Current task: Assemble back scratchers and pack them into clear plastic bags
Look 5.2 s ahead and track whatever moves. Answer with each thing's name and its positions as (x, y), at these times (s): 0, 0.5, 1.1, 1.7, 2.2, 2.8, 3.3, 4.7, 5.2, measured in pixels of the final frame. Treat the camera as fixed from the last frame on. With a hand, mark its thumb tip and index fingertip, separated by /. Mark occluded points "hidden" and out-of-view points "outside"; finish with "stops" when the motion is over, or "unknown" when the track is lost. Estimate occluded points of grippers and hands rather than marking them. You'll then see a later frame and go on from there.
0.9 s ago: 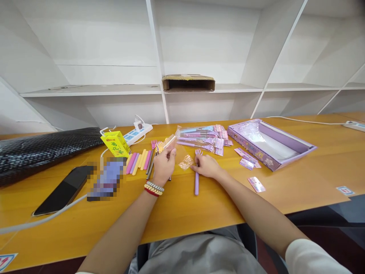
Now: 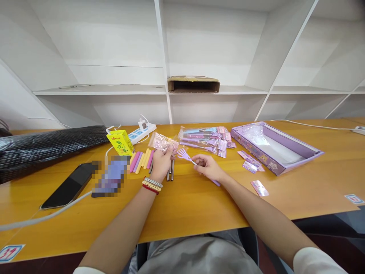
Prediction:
purple back scratcher: (199, 167) (198, 163) (186, 156) (184, 155) (185, 156) (193, 155) (187, 157) (187, 152) (179, 152)
clear plastic bag: (164, 145) (169, 147) (162, 144) (173, 142) (173, 118) (194, 129) (182, 143) (183, 139) (170, 138)
left hand: (173, 146)/(172, 147) (178, 148)/(179, 149) (171, 144)/(171, 146) (191, 159)/(190, 159) (192, 162)/(193, 161) (194, 170)/(194, 171) (192, 174)/(194, 175) (192, 164)/(191, 166) (184, 155)/(182, 157)
right hand: (195, 168)/(192, 161) (194, 165)/(194, 160) (195, 167)/(198, 168) (190, 175)/(191, 164) (193, 176)/(189, 163) (194, 162)/(192, 161) (191, 171)/(192, 170) (191, 174)/(193, 173) (191, 172)/(189, 160)

